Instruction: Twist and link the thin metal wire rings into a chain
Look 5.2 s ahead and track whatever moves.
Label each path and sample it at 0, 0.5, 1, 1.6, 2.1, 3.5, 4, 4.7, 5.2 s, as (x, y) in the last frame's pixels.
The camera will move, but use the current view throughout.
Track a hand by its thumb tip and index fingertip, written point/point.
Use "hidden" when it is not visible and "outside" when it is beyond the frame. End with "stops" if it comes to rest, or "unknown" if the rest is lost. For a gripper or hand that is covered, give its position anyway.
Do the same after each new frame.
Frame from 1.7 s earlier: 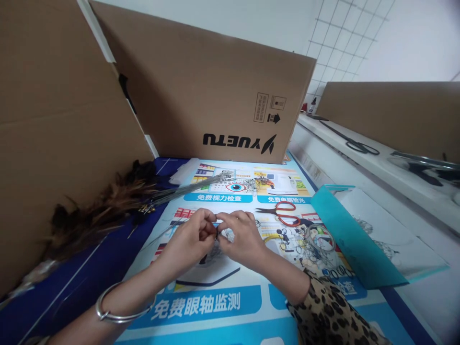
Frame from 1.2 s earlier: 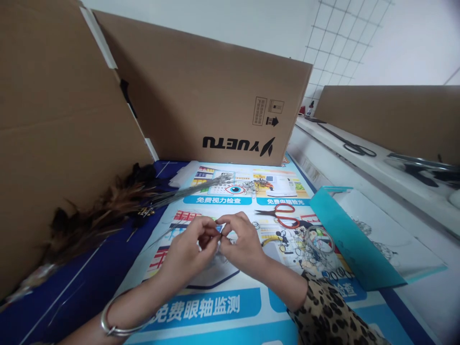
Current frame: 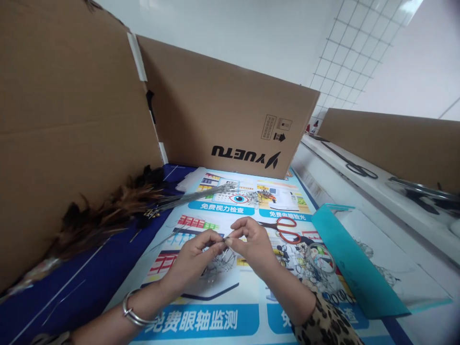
bunch of thin silver wire rings: (222, 255) (224, 257) (227, 255) (222, 258) (224, 253) (224, 260) (219, 264) (218, 261) (220, 253)
left hand: (223, 243)/(222, 247) (226, 247)/(223, 252) (230, 249)/(234, 251) (226, 245)/(232, 244) (226, 244)/(228, 243) (228, 252)/(230, 251) (227, 254)/(228, 251) (224, 254)/(226, 254) (225, 251)/(229, 248)
right hand: (230, 241)/(233, 229) (237, 232)/(244, 223) (237, 233)/(239, 228) (231, 237)/(228, 229) (238, 237)/(227, 233) (234, 242)/(225, 241) (235, 247)/(227, 245) (247, 239)/(239, 236) (246, 240)/(238, 240)

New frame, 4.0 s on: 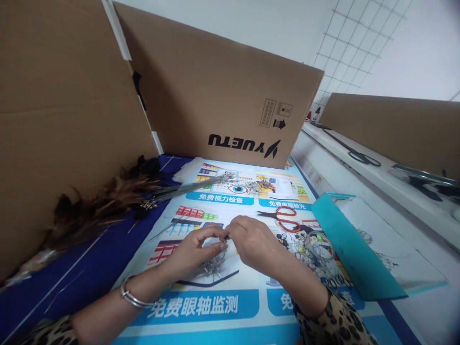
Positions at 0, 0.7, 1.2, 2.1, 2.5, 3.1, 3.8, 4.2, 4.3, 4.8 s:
bunch of thin silver wire rings: (218, 253) (216, 250) (219, 242) (224, 247) (219, 244) (219, 245) (220, 247) (213, 250) (212, 253) (221, 245)
left hand: (226, 243)/(227, 240) (223, 243)/(225, 243) (223, 240)/(228, 237) (224, 244)/(229, 249) (219, 233)/(216, 251) (221, 234)/(215, 247) (222, 235)/(217, 248) (216, 229)/(218, 243) (216, 229)/(218, 244) (224, 242)/(220, 250)
right hand: (234, 236)/(226, 234) (246, 228)/(238, 225) (245, 229)/(237, 229) (234, 234)/(227, 237) (227, 244)/(220, 241) (226, 257)/(216, 257) (225, 257)/(216, 256) (217, 267)/(209, 267) (216, 269)/(208, 270) (226, 255)/(217, 254)

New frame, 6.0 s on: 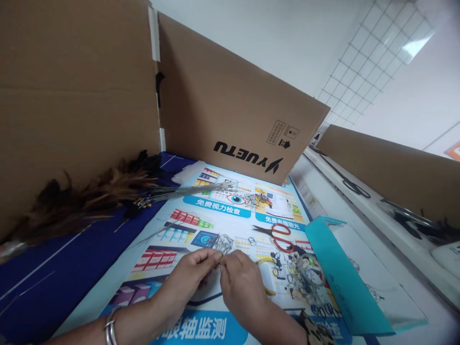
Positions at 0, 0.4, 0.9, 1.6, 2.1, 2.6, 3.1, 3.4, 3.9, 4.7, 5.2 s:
bunch of thin silver wire rings: (221, 257) (222, 259) (217, 261) (218, 259) (218, 263) (221, 259) (220, 262) (220, 264) (220, 267) (222, 275) (223, 276)
left hand: (222, 252)/(217, 267) (224, 255)/(220, 275) (220, 250)/(219, 260) (212, 266)/(211, 275) (209, 264)/(216, 270) (215, 255)/(222, 261) (213, 256)/(218, 265) (214, 257)/(219, 265) (216, 260)/(219, 267) (219, 267)/(222, 276) (217, 268)/(216, 279)
right hand: (226, 266)/(222, 269) (227, 264)/(223, 266) (218, 274)/(216, 274) (223, 272)/(217, 265) (224, 269)/(219, 264) (228, 261)/(223, 260) (229, 261)/(224, 259) (228, 261)/(225, 260) (229, 264)/(225, 264) (224, 267)/(234, 265) (225, 269)/(233, 266)

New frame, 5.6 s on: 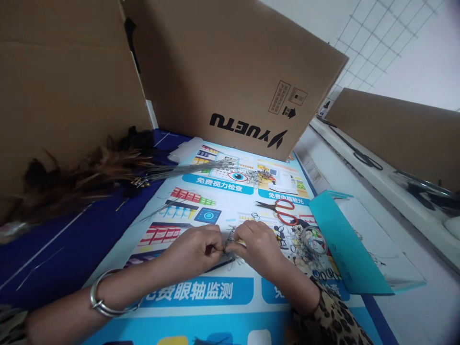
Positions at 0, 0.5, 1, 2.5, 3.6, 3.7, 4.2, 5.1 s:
left hand: (218, 247)/(215, 257) (219, 244)/(217, 254) (217, 244)/(216, 252) (216, 240)/(215, 243) (219, 239)/(222, 244) (220, 239)/(222, 245) (228, 235)/(226, 244) (223, 233)/(222, 240)
right hand: (227, 247)/(239, 240) (228, 240)/(240, 242) (229, 238)/(240, 243) (231, 239)/(227, 240) (230, 243)/(227, 246) (231, 244)/(228, 246) (234, 245)/(232, 244) (232, 243)/(232, 242)

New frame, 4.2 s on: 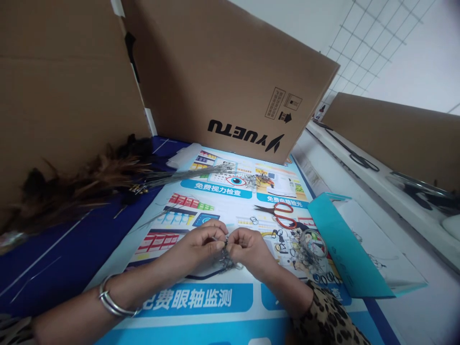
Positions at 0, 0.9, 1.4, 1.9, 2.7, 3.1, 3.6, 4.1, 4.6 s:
bunch of thin silver wire rings: (225, 254) (223, 256) (223, 255) (224, 255) (227, 246) (225, 244) stops
left hand: (225, 240)/(224, 250) (221, 238)/(220, 246) (219, 237)/(223, 245) (219, 238)/(221, 245) (220, 238)/(219, 245) (212, 231)/(213, 237) (221, 233)/(218, 242) (217, 225)/(213, 235) (213, 218)/(209, 229)
right hand: (232, 250)/(229, 249) (229, 248)/(230, 247) (231, 246)/(228, 245) (228, 244)/(228, 247) (227, 247)/(227, 243) (228, 246)/(228, 241) (225, 247)/(226, 244) (223, 248)/(220, 246) (223, 247)/(220, 242)

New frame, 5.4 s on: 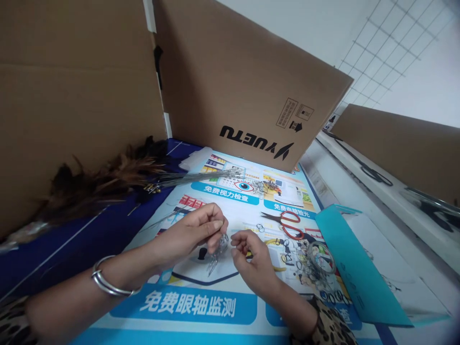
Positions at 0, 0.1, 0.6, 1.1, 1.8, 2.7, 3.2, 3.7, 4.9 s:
bunch of thin silver wire rings: (219, 249) (218, 251) (220, 249) (219, 248) (219, 251) (218, 257) (220, 259) (217, 260) (220, 255)
left hand: (225, 220)/(221, 229) (224, 219)/(220, 227) (224, 220)/(221, 226) (223, 218)/(220, 225) (226, 222)/(223, 230) (227, 231)/(227, 235) (223, 235)/(223, 237) (221, 233)/(221, 235) (215, 231)/(220, 234)
right hand: (236, 251)/(232, 241) (234, 254)/(230, 247) (228, 254)/(223, 249) (233, 250)/(227, 250) (223, 254)/(223, 254) (228, 252)/(230, 255) (231, 251)/(230, 252) (228, 252)/(229, 255) (223, 263)/(223, 263)

